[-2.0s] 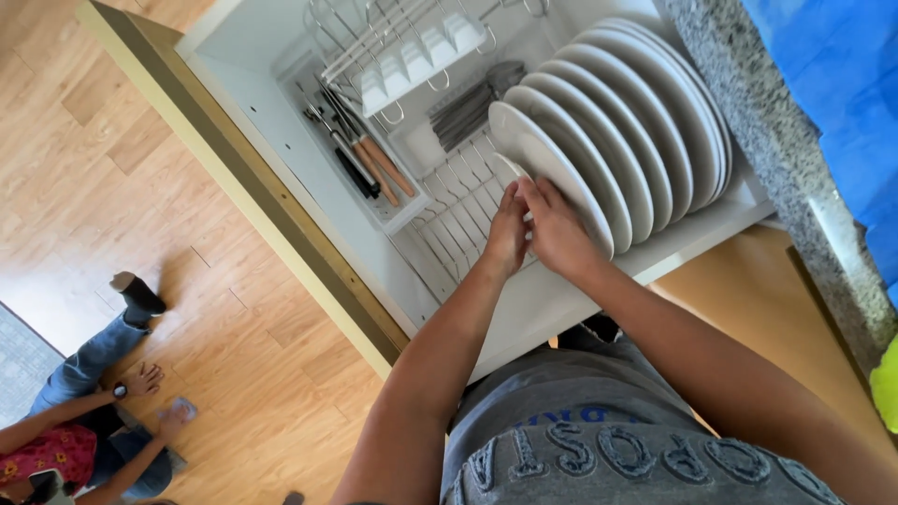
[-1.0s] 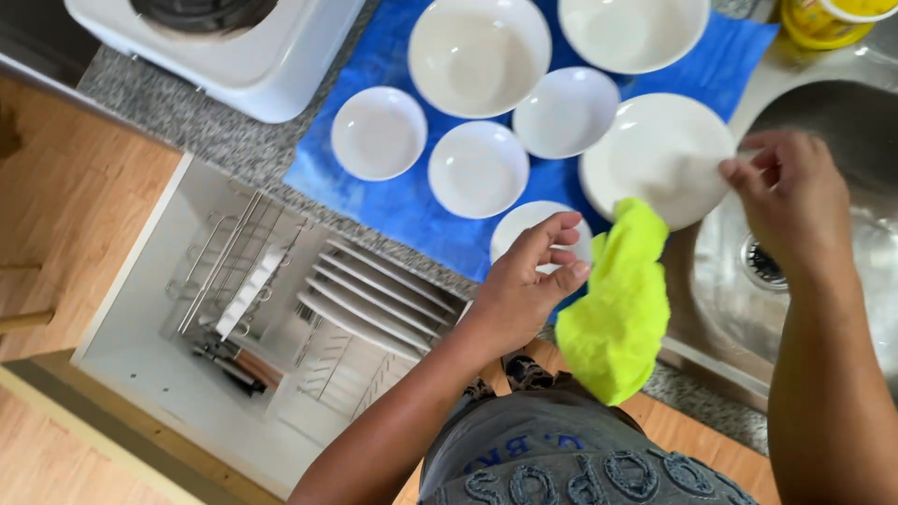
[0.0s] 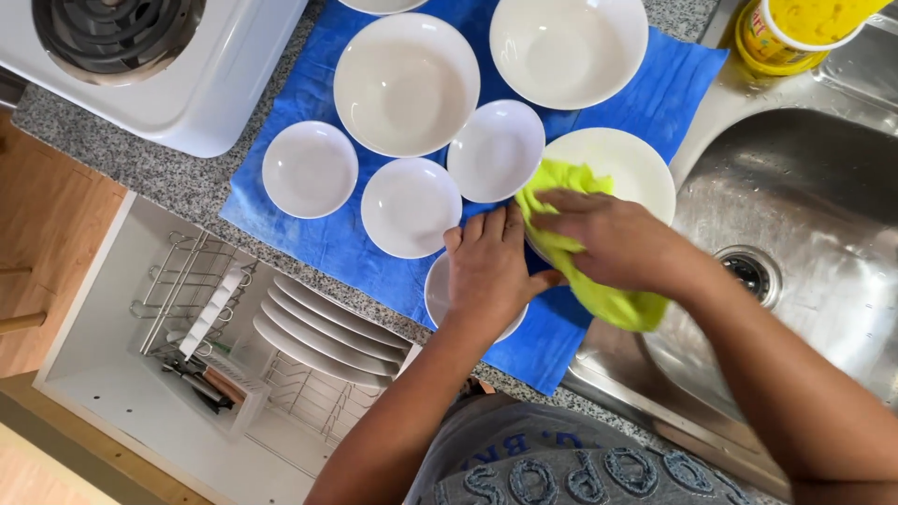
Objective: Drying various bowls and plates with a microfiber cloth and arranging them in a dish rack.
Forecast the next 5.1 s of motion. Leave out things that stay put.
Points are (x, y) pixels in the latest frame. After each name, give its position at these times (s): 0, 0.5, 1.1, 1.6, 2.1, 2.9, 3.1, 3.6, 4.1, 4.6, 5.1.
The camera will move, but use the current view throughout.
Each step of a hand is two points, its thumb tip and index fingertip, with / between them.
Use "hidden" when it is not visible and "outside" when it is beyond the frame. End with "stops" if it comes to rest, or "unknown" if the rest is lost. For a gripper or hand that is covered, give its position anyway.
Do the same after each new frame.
small white plate: (608, 185) (607, 190) (592, 210) (568, 259) (517, 245) (433, 308) (386, 340) (304, 382) (326, 366) (322, 362) (330, 362)
neon yellow microfiber cloth: (586, 245) (596, 224) (783, 305) (622, 239) (558, 275) (598, 288) (594, 276) (630, 313) stops
left hand: (563, 278)/(513, 206) (568, 272)/(516, 200) (563, 269)/(574, 274) (544, 277)/(554, 256) (428, 265)/(439, 253) (320, 339)/(332, 324) (265, 385)/(279, 370) (201, 403)/(231, 390) (254, 387)/(299, 378) (256, 376)/(302, 370) (248, 398)/(263, 388)
right hand: (579, 256)/(531, 223) (613, 243)/(541, 231) (797, 319)/(754, 271) (648, 280)/(628, 230) (556, 351)/(527, 339) (538, 343)/(533, 280) (449, 402)/(446, 355) (297, 435)/(256, 375) (323, 400)/(290, 367) (324, 392)/(297, 362) (322, 448)/(292, 448)

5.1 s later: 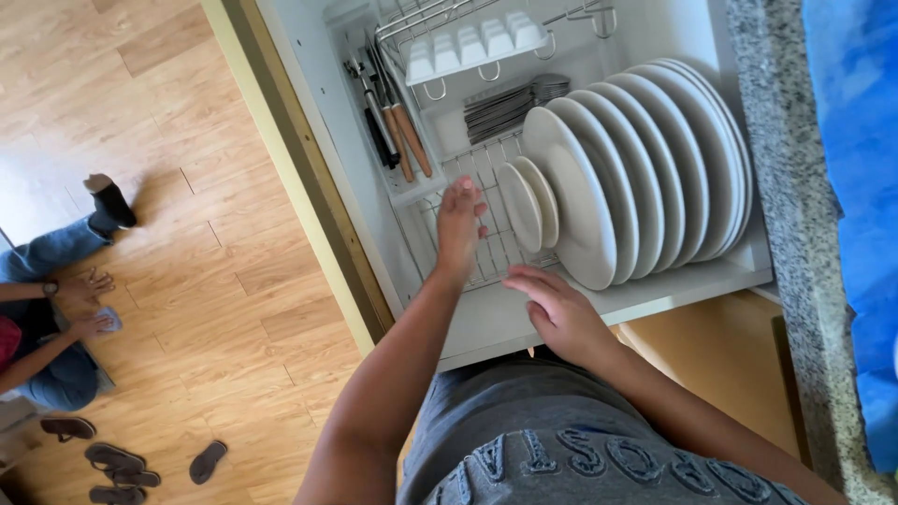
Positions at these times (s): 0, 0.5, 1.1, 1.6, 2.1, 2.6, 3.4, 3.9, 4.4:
small white plate: outside outside outside outside outside outside (784, 282) (529, 223) (505, 207)
left hand: (465, 185)/(465, 181) outside outside outside outside outside (699, 227)/(716, 214) (516, 214)/(514, 208) (496, 185)/(500, 193)
right hand: (532, 304)/(501, 280) outside outside outside outside outside (870, 368)/(885, 282) (548, 258)/(553, 203) (514, 235)/(514, 193)

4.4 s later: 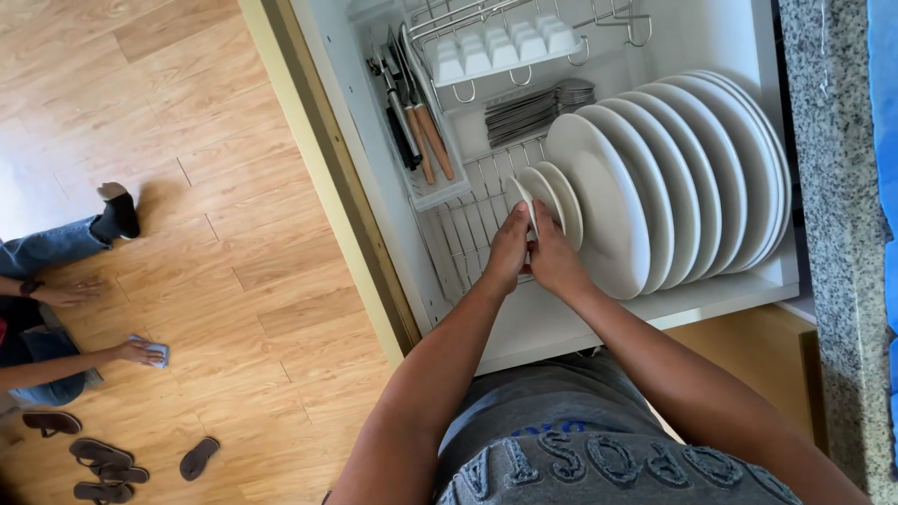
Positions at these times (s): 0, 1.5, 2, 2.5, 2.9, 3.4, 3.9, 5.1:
large white bowl: outside outside outside outside outside (604, 298) (505, 246) (494, 212)
left hand: (525, 193)/(523, 200) outside outside outside outside (634, 375)/(632, 321) (494, 265)/(505, 246) (487, 228)/(491, 216)
right hand: (535, 243)/(535, 200) outside outside outside outside (658, 343)/(630, 228) (491, 298)/(514, 211) (508, 274)/(503, 226)

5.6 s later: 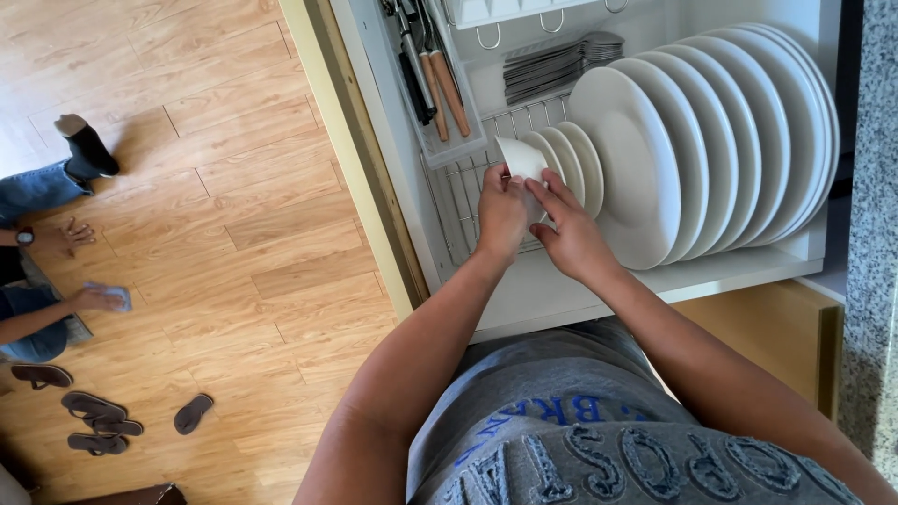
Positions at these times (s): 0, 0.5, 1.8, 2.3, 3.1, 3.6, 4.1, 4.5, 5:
large white bowl: hidden hidden outside outside outside (585, 262) (487, 221) (482, 202) (486, 194)
left hand: (512, 175)/(512, 165) (505, 177)/(488, 172) outside unknown
right hand: (536, 225)/(531, 180) (537, 240)/(530, 201) outside outside unknown

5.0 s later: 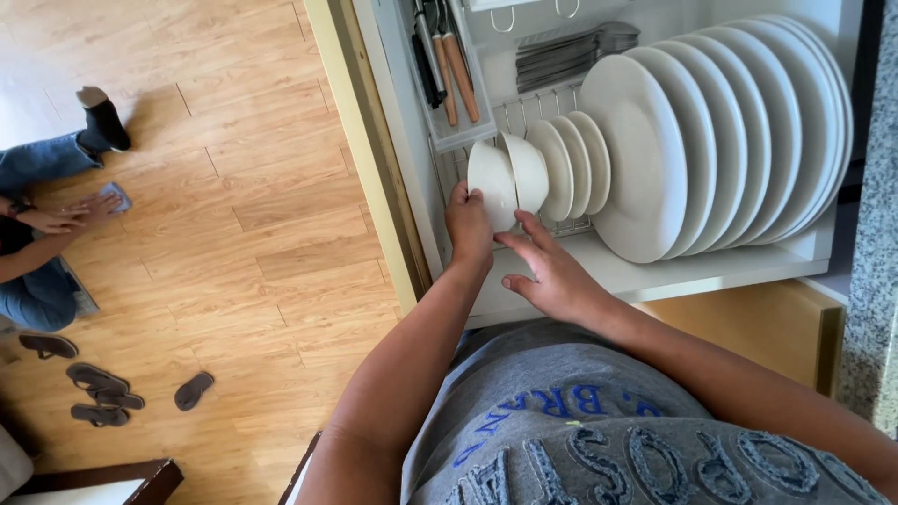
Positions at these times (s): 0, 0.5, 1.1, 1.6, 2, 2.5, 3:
large white bowl: (491, 185) (496, 174) (501, 166) (508, 184) stops
left hand: (476, 190)/(478, 177) (489, 182)/(484, 168) (506, 175)/(493, 162) (530, 156)/(513, 119) outside outside outside
right hand: (502, 280)/(496, 235) (502, 252)/(501, 204) (514, 234)/(511, 180) (546, 236)/(539, 184) outside outside outside

